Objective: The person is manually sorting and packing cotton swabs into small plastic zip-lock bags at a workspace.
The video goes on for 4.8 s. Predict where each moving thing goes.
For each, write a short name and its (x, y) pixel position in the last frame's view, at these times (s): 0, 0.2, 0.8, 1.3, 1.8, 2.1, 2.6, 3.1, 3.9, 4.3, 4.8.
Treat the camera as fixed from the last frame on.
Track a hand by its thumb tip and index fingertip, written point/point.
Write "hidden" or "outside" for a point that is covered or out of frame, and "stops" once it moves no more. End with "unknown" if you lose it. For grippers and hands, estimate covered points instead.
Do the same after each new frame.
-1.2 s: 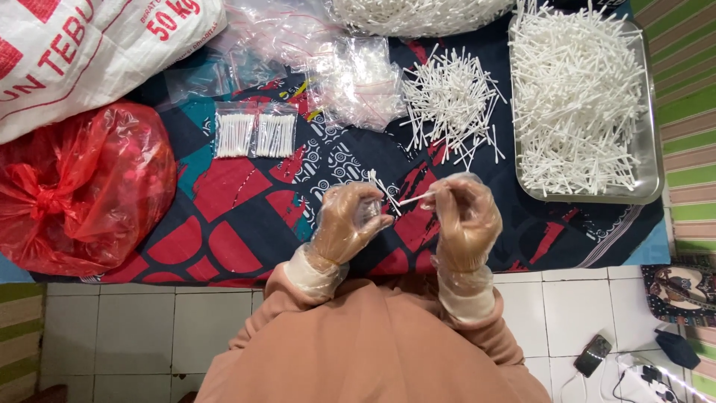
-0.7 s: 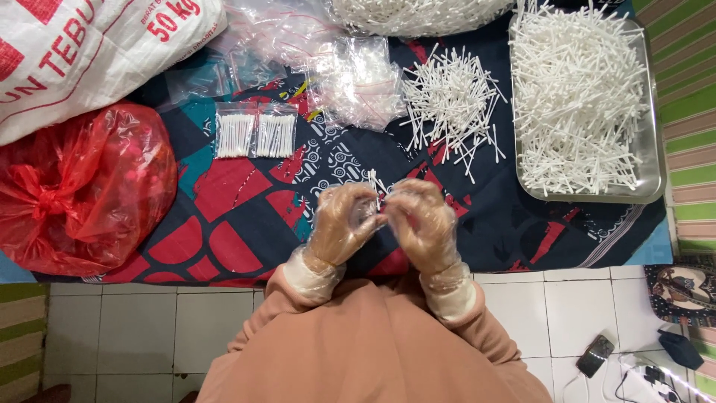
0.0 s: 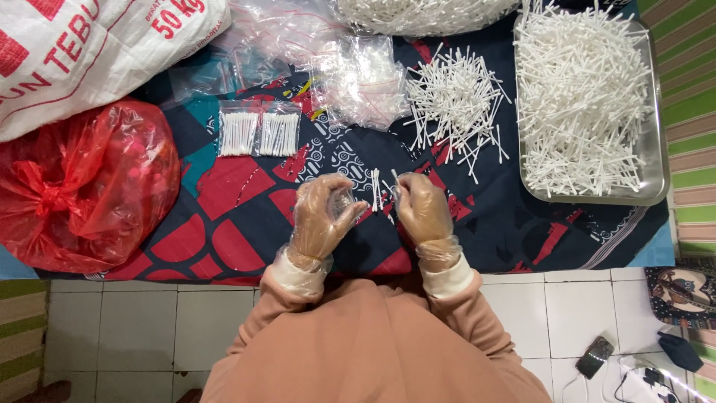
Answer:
small clear zip-lock bag: (340, 203) (355, 206) (371, 212) (374, 221) (337, 206) (337, 206) (373, 215) (356, 212) (340, 210) (355, 212) (376, 224)
white cotton swab: (396, 182) (399, 186) (410, 197) (384, 221) hidden hidden hidden hidden hidden hidden hidden
white cotton swab: (388, 190) (388, 190) (388, 190) (388, 190) (388, 190) (389, 195) (406, 227) hidden hidden hidden hidden
left hand: (370, 203)/(350, 187) (383, 211)/(365, 192) (397, 218)/(385, 200) (402, 224)/(391, 205) (367, 207)/(347, 191) (367, 208)/(348, 191) (399, 222)/(388, 202) (378, 219)/(367, 200) (367, 208)/(349, 192) (384, 214)/(367, 196) (400, 226)/(392, 207)
right hand: (400, 193)/(396, 185) (413, 193)/(415, 165) (420, 186)/(420, 183) (390, 220)/(400, 229) (393, 191)/(399, 178) (394, 194)/(397, 191) (404, 212)/(417, 211) (380, 206)/(382, 195) (388, 194)/(390, 193) (417, 193)/(413, 170) (385, 216)/(391, 216)

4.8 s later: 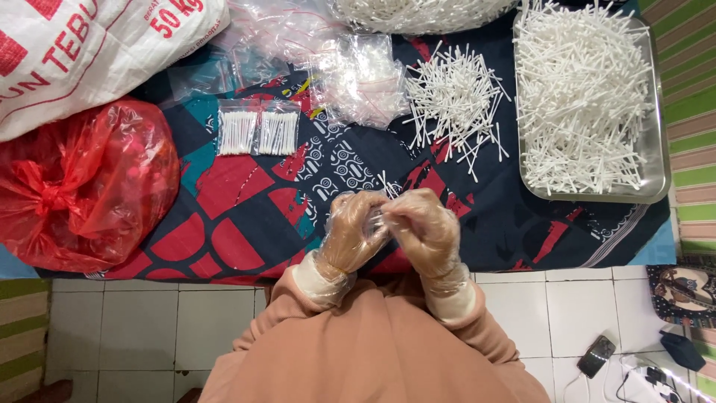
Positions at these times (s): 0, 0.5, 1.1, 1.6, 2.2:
small clear zip-lock bag: (375, 222) (363, 210) (360, 213) (375, 218) (350, 210)
white cotton swab: (392, 200) (392, 202) (397, 193) (395, 218) hidden
left hand: (399, 224)/(391, 205) (387, 213)/(373, 195) (386, 215)/(371, 198) (401, 223)/(391, 205) (377, 211)/(361, 196)
right hand: (384, 214)/(389, 214) (392, 192)/(396, 187) (402, 197)/(402, 193) (407, 213)/(418, 215) (395, 198)/(399, 189)

